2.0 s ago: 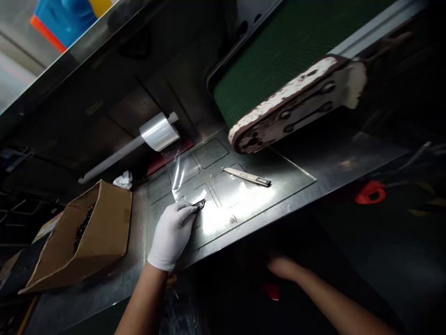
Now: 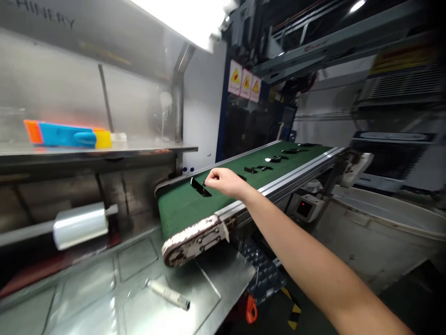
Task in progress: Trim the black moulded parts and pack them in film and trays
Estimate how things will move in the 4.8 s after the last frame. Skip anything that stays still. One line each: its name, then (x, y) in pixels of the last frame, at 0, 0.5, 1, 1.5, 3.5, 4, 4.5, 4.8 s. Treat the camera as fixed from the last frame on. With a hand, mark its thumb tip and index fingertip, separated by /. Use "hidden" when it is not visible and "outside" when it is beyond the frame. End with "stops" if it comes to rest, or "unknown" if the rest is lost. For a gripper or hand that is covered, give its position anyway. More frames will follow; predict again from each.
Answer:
utility knife marked A06: (168, 294) (168, 294) (168, 294) (168, 294) (168, 294) (145, 325) outside outside
black moulded part: (199, 187) outside outside outside hidden hidden hidden hidden
right hand: (205, 187)/(207, 189) outside outside outside outside outside/(130, 326) unknown

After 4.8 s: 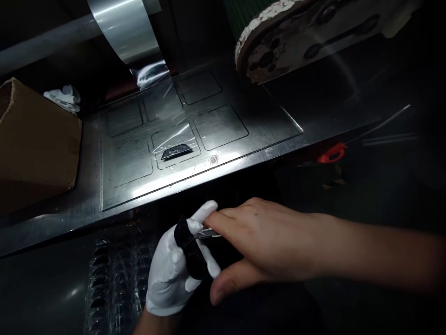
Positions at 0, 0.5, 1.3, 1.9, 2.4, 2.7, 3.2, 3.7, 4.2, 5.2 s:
utility knife marked A06: (212, 233) (206, 236) (241, 186) (221, 208) (265, 159) (200, 220) (210, 226) (214, 225) (236, 124) (251, 120)
red air blow gun: (332, 154) (332, 154) (332, 154) (332, 154) (332, 154) (332, 154) (332, 154) (332, 154) (332, 154) (443, 177)
black moulded part: (190, 248) (183, 247) (205, 223) (217, 233) (208, 250) (189, 243) (178, 229) (181, 226) (183, 217) (249, 198)
left hand: (182, 245)/(203, 225) (176, 242)/(195, 225) (198, 218)/(211, 206) (219, 227)/(225, 223) (208, 234)/(224, 249) (184, 235)/(198, 232) (170, 226)/(174, 212) (179, 224)/(177, 209) (179, 215)/(178, 202) (243, 194)/(245, 191)
right hand: (214, 305)/(209, 240) (199, 292)/(215, 243) (246, 188)/(227, 187) (234, 209)/(220, 200) (228, 225)/(228, 226) (213, 217)/(212, 219) (221, 227)/(211, 221) (235, 222)/(225, 222) (244, 126)/(231, 119) (339, 174)/(332, 168)

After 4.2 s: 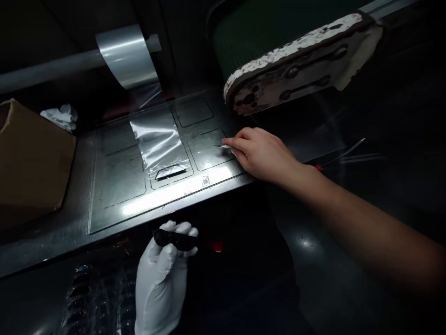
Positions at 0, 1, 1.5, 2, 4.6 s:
utility knife marked A06: (227, 146) (240, 143) (240, 143) (240, 143) (245, 142)
red air blow gun: (318, 168) (400, 198) (278, 249) (277, 251) hidden
black moulded part: (176, 240) (228, 230) (222, 233) hidden (167, 161)
left hand: (172, 238)/(171, 224) (234, 214)/(236, 211) (217, 219)/(217, 218) (197, 209)/(199, 208) (127, 184)/(130, 181)
right hand: (234, 151)/(222, 143) (320, 193)/(314, 186) (280, 256)/(279, 255) (280, 259)/(271, 248) (245, 141)/(245, 137)

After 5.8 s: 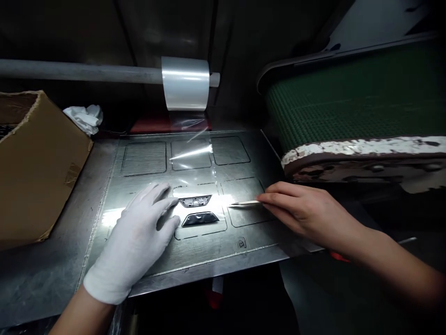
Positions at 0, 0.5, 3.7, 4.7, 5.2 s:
utility knife marked A06: (252, 202) (258, 201) (272, 205) stops
black moulded part: (200, 219) (202, 230) hidden hidden hidden
black moulded part: (195, 200) (195, 200) (204, 182) hidden hidden
black moulded part: outside outside outside outside (422, 190)
left hand: (176, 216)/(181, 207) (193, 230)/(206, 231) (194, 189)/(204, 185) unknown
right hand: (268, 205)/(256, 199) (280, 209)/(272, 195) (215, 263)/(213, 254) outside outside

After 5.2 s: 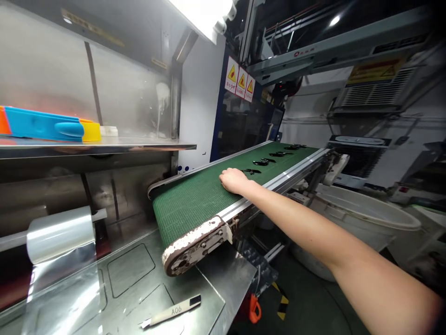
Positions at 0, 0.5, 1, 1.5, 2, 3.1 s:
black moulded part: (210, 256) hidden hidden outside outside hidden

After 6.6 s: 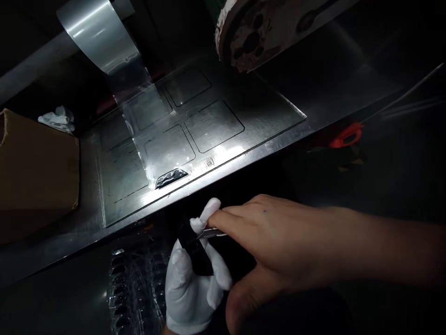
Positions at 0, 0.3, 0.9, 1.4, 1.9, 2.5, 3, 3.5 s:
utility knife marked A06: (213, 233) (211, 235) (210, 236) (210, 237) (233, 206) (218, 209) (218, 220) (215, 229)
black moulded part: (194, 249) (193, 253) (191, 250) (191, 246) (196, 237) (214, 238) (203, 238) (197, 237)
left hand: (175, 244)/(203, 218) (175, 247)/(198, 224) (174, 246)/(200, 220) (173, 239)/(202, 217) (184, 232)/(199, 213) (212, 230)/(224, 222) (195, 230)/(206, 215) (191, 234)/(199, 218)
right hand: (224, 324)/(217, 243) (213, 312)/(214, 241) (209, 287)/(217, 233) (208, 278)/(225, 239) (227, 225)/(226, 217) (239, 206)/(223, 205) (230, 222)/(226, 222) (234, 227)/(231, 232)

